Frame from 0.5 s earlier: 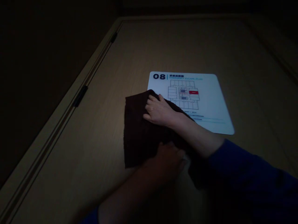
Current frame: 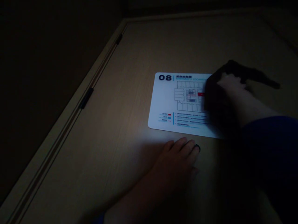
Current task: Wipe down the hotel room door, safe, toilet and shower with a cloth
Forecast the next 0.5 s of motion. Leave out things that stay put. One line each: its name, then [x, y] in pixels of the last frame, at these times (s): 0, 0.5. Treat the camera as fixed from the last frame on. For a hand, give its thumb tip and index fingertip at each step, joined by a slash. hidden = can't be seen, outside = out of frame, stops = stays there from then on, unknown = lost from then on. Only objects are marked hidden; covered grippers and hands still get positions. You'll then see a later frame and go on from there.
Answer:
dark brown cloth: [137, 124] [126, 119]
left hand: [197, 168]/[199, 149] outside

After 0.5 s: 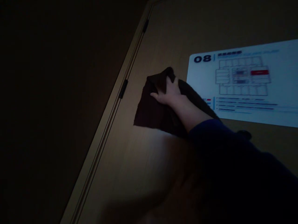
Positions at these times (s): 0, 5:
left hand: [201, 209]/[218, 198] [100, 184]/[92, 168]

